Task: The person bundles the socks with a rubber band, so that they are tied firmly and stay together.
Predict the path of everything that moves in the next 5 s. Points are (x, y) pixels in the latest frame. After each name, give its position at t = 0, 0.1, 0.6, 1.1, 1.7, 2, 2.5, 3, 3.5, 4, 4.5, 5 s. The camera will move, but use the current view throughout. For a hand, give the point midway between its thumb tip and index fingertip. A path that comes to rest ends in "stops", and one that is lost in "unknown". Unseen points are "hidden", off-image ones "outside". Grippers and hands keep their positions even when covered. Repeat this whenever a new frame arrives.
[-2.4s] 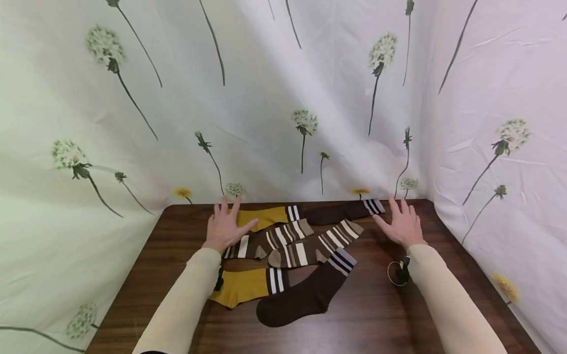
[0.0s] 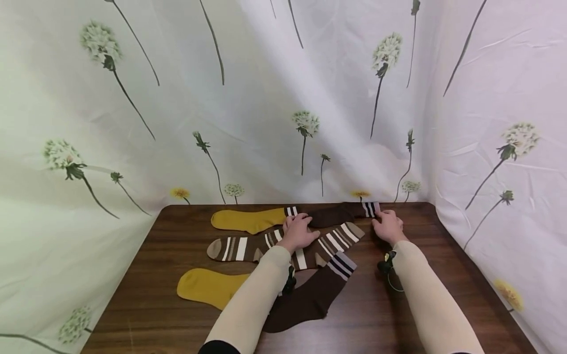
dark brown sock with striped cuff: (341, 213) (341, 213) (342, 213) (339, 211) (332, 218) (330, 223) (327, 232) (324, 239) (318, 254) (316, 269) (312, 287) (312, 299)
left hand: (304, 224) (304, 224) (299, 218) (296, 212) (285, 216) (281, 219) (274, 229) (269, 241) (263, 260) (258, 281) (252, 307) (256, 325)
right hand: (364, 215) (364, 215) (367, 207) (364, 199) (359, 199) (357, 199) (354, 206) (351, 212) (347, 225) (345, 238) (341, 249) (338, 262)

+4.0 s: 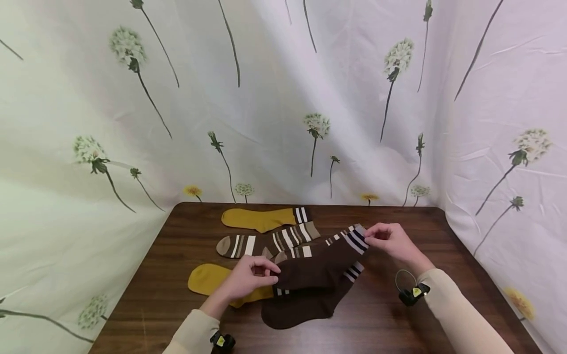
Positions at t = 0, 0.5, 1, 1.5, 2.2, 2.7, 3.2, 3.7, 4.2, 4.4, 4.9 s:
dark brown sock with striped cuff: (324, 267) (320, 285) (319, 297) (320, 298) (312, 289) (307, 282) (302, 277) stops
mustard yellow sock with striped cuff: (217, 279) (217, 279) (217, 279) (217, 279) (244, 267) (244, 257) (243, 251) (233, 250) stops
left hand: (267, 277) (260, 302) (264, 320) (265, 317) (258, 294) (253, 280) (249, 272) (249, 273) (251, 272) (251, 266) (254, 254)
right hand: (353, 239) (349, 249) (346, 263) (344, 264) (345, 268) (343, 271) (339, 271) (339, 267) (340, 265) (340, 265) (345, 257)

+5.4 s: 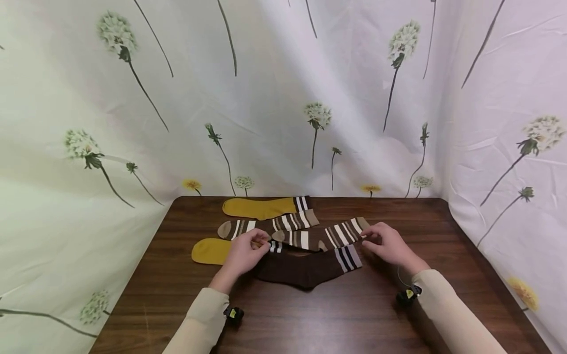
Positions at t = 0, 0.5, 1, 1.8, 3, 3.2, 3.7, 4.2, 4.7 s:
brown and white striped sock: (320, 236) (320, 237) (320, 238) (320, 238) (320, 229) (319, 229) (312, 239) (308, 245) (303, 254)
left hand: (258, 241) (259, 238) (264, 236) (270, 234) (267, 224) (265, 224) (255, 230) (249, 238) (245, 245)
right hand: (351, 239) (356, 228) (352, 226) (352, 229) (356, 216) (356, 217) (351, 224) (349, 230) (345, 240)

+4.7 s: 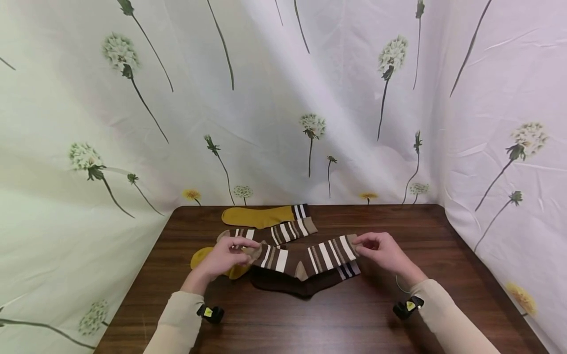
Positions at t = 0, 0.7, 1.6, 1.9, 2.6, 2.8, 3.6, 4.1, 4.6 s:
dark brown sock with striped cuff: (305, 288) (305, 288) (305, 288) (308, 290) (315, 284) (317, 281) (326, 277) stops
brown and white striped sock: (299, 260) (297, 268) (297, 271) (299, 270) (306, 262) (308, 260) (316, 257) stops
left hand: (243, 252) (240, 260) (242, 268) (244, 270) (251, 262) (254, 260) (261, 256) (261, 261) (260, 262)
right hand: (343, 246) (341, 260) (341, 266) (343, 265) (348, 258) (350, 256) (356, 249) stops

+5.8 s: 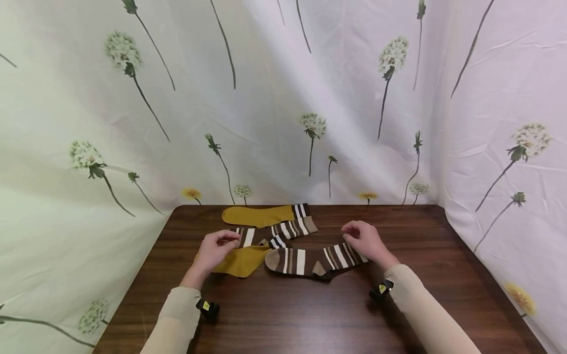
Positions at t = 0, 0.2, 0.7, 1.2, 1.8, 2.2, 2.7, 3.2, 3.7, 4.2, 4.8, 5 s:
left hand: (227, 239) (221, 239) (215, 239) (214, 239) (215, 241) (216, 241) (216, 241) (217, 239) (217, 237) (214, 233) (216, 225) (218, 222)
right hand: (332, 233) (327, 231) (315, 231) (305, 232) (303, 231) (305, 230) (301, 229) (297, 231) (298, 228) (300, 223) (305, 218) (309, 214)

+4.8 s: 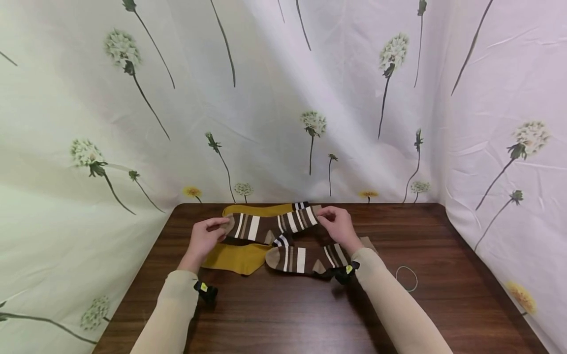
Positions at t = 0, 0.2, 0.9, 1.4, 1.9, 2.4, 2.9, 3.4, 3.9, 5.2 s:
brown and white striped sock: (270, 226) (273, 224) (284, 228) (291, 233) (302, 237) (313, 244) (318, 253) stops
left hand: (216, 223) (218, 221) (227, 221) (235, 227) (244, 232) (256, 241) (263, 247) (266, 249) (265, 251) (265, 254)
right hand: (305, 216) (309, 213) (321, 215) (330, 219) (345, 221) (356, 225) (360, 232) (360, 235) (357, 241) (359, 247)

